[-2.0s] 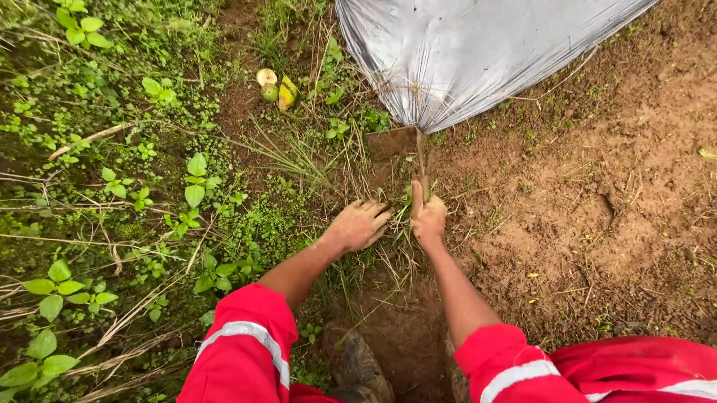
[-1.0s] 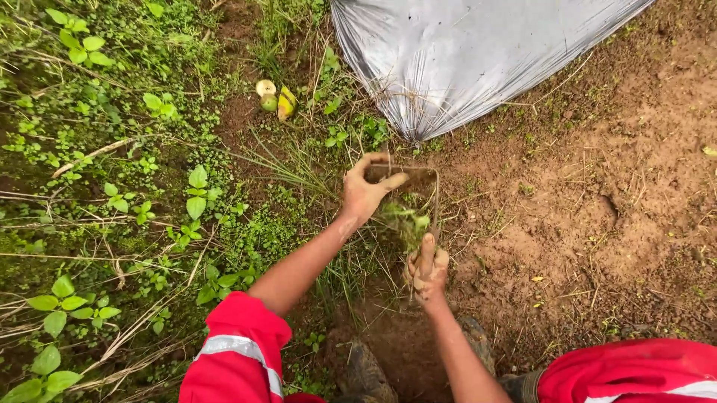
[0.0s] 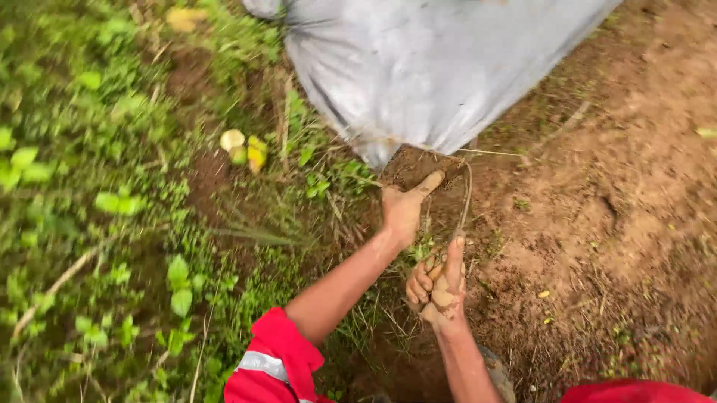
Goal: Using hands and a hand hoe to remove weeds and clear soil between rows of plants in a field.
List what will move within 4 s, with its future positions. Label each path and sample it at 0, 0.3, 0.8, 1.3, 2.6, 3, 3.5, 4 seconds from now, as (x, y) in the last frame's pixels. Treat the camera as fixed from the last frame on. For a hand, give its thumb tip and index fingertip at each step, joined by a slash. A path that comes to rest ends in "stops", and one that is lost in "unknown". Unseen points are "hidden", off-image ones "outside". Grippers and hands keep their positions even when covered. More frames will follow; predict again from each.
hand hoe with wooden handle: (457, 198) (570, 227) (680, 389) outside outside outside outside outside
left hand: (432, 175)/(414, 185) (577, 209)/(535, 209) (670, 395)/(637, 386) outside/(591, 398) outside (526, 385)/(523, 370) (532, 397)/(524, 380) outside/(537, 391)
right hand: (466, 244)/(431, 287) (542, 283)/(500, 283) outside/(607, 376) outside outside outside outside outside

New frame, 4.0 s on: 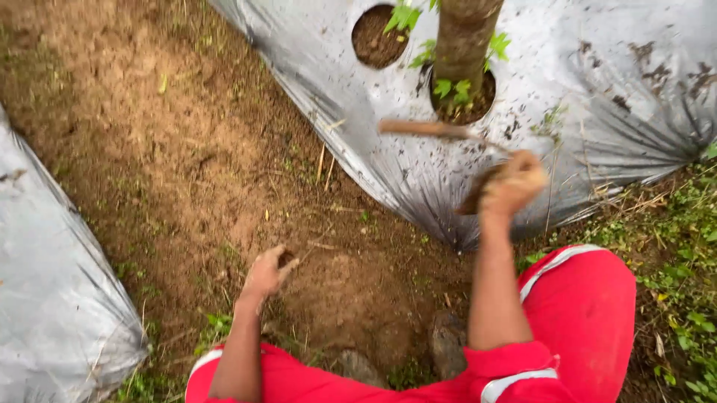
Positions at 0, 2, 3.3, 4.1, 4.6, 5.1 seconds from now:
hand hoe with wooden handle: (476, 139) (528, 147) (591, 166) (622, 175) (612, 190) (595, 187)
left hand: (303, 259)/(294, 251) (314, 259)/(307, 260) (346, 250)/(344, 239) (351, 255)/(350, 243) stops
right hand: (528, 153)/(505, 166) (541, 166)/(531, 178) (567, 179)/(550, 192) (608, 206)/(597, 222) (523, 177)/(519, 197) (567, 195)/(545, 209)

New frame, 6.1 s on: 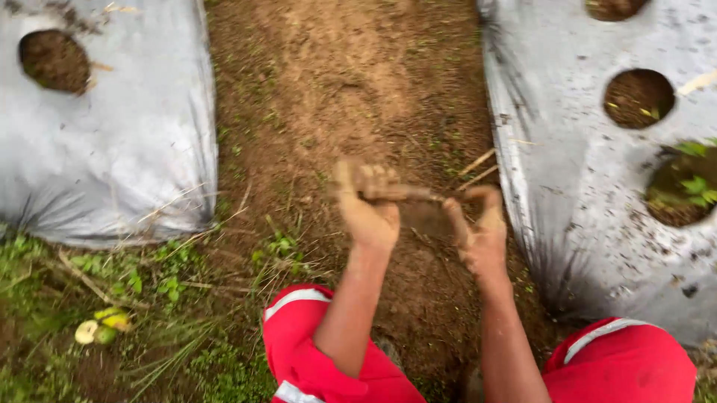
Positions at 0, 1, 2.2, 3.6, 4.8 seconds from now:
hand hoe with wooden handle: (417, 199) (333, 124) (303, 190) (332, 184) (309, 211)
clump of leafy weeds and dry stems: (280, 249) (280, 249) (293, 244) (320, 256) (331, 246)
left hand: (351, 158)/(363, 187) (333, 213)/(330, 205) (293, 236)/(294, 243) (323, 263)/(309, 253) (333, 249)/(327, 242)
right hand: (448, 202)/(459, 209) (320, 151)/(330, 160) (311, 210)/(311, 207) (331, 201)/(335, 210) (325, 216)/(317, 213)

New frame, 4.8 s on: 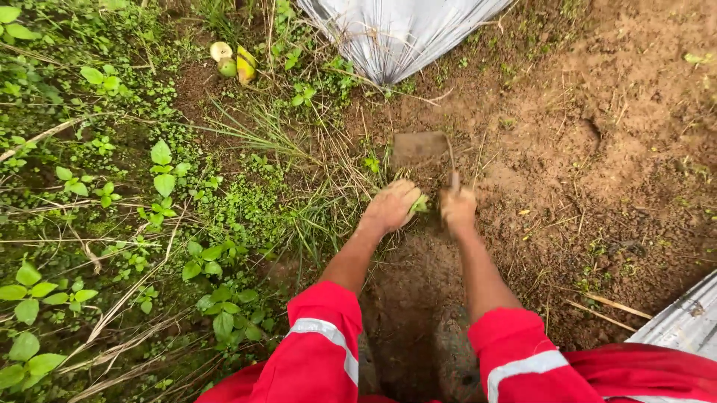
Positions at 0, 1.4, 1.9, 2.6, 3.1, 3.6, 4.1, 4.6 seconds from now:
hand hoe with wooden handle: (449, 163) (445, 187) (453, 206) (421, 210) (439, 215) (415, 201) (402, 161) (400, 201)
clump of leafy weeds and dry stems: (416, 205) (407, 219) (402, 213) (355, 216) (369, 211) (351, 224) (339, 214) (336, 232)
left hand: (415, 209)/(417, 199) (406, 221)/(404, 219) (402, 228)/(402, 197) (345, 236)/(357, 201) (381, 220)/(387, 196) (349, 221)/(366, 206) (349, 199)/(339, 184) (357, 233)/(343, 221)
right hand: (453, 181)/(454, 172) (428, 207)/(425, 213) (423, 233)/(429, 221) (406, 229)/(403, 241) (422, 247)/(421, 235) (402, 229)/(402, 235) (396, 193)/(397, 182) (391, 228)/(387, 230)

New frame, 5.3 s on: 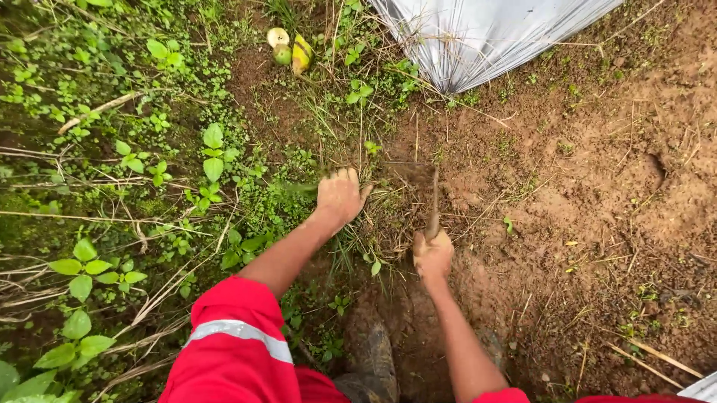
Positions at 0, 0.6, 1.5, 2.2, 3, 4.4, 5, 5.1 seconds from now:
hand hoe with wooden handle: (432, 197) (402, 164) (412, 192) (432, 189) (432, 196) (384, 144) (365, 101) (361, 77)
tuft of long grass: (319, 188) (333, 211) (340, 215) (338, 229) (325, 241) (324, 201) (336, 213) (345, 217)
left hand: (369, 190)/(348, 177) (376, 199)/(357, 210) (371, 210)/(359, 208) (369, 203)/(395, 186) (405, 249)/(378, 198) (361, 186)/(361, 203) (354, 183)/(368, 199) (355, 183)/(368, 200)
right hand: (422, 226)/(420, 230) (407, 198)/(406, 201) (406, 220)/(400, 224) (427, 219)/(419, 224) (422, 226)/(417, 233) (394, 165)/(399, 175) (372, 148)/(376, 147) (360, 132)/(368, 132)

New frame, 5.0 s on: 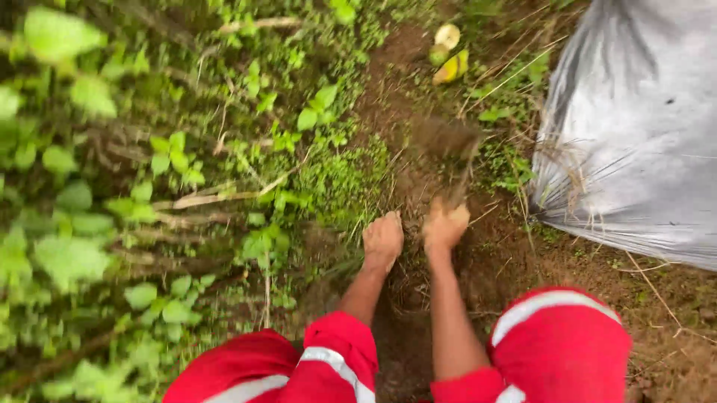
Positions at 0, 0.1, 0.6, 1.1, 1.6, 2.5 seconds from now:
hand hoe with wooden handle: (465, 166) (480, 145) (459, 135) (482, 167) (440, 202) (418, 213)
tuft of long grass: (361, 246) (365, 249) (355, 251) (341, 260) (353, 244) (363, 243)
left hand: (398, 217)/(398, 235) (399, 217)/(397, 235) (390, 245)/(390, 253) (404, 242)/(376, 231) (402, 224)/(377, 209) (397, 240)/(392, 242)
right hand: (435, 204)/(439, 208) (438, 183)/(443, 190) (437, 188)/(434, 183) (435, 205)/(441, 217) (417, 234)/(421, 249) (423, 225)/(417, 248)

